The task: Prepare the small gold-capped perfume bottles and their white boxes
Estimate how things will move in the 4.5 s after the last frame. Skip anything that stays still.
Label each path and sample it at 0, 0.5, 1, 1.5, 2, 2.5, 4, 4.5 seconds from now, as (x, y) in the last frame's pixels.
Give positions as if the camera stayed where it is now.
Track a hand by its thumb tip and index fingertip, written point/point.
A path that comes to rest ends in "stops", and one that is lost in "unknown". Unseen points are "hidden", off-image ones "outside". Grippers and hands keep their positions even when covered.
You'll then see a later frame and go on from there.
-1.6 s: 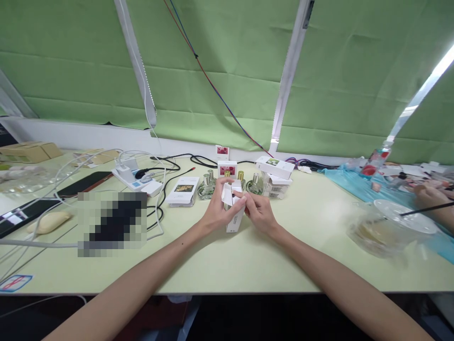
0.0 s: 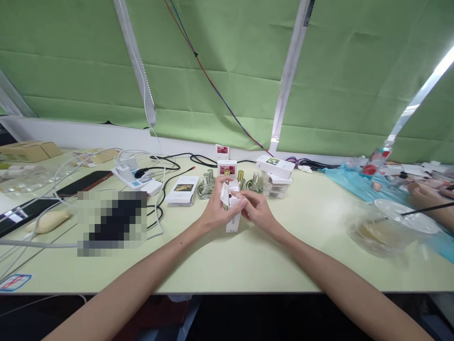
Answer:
left hand: (243, 201)/(233, 182) (243, 201)/(234, 182) (241, 198)/(234, 182) (237, 195)/(233, 183) stops
right hand: (238, 197)/(231, 202) (237, 198)/(232, 198) (238, 199)/(236, 190) (238, 199)/(239, 185) (238, 199)/(236, 188) stops

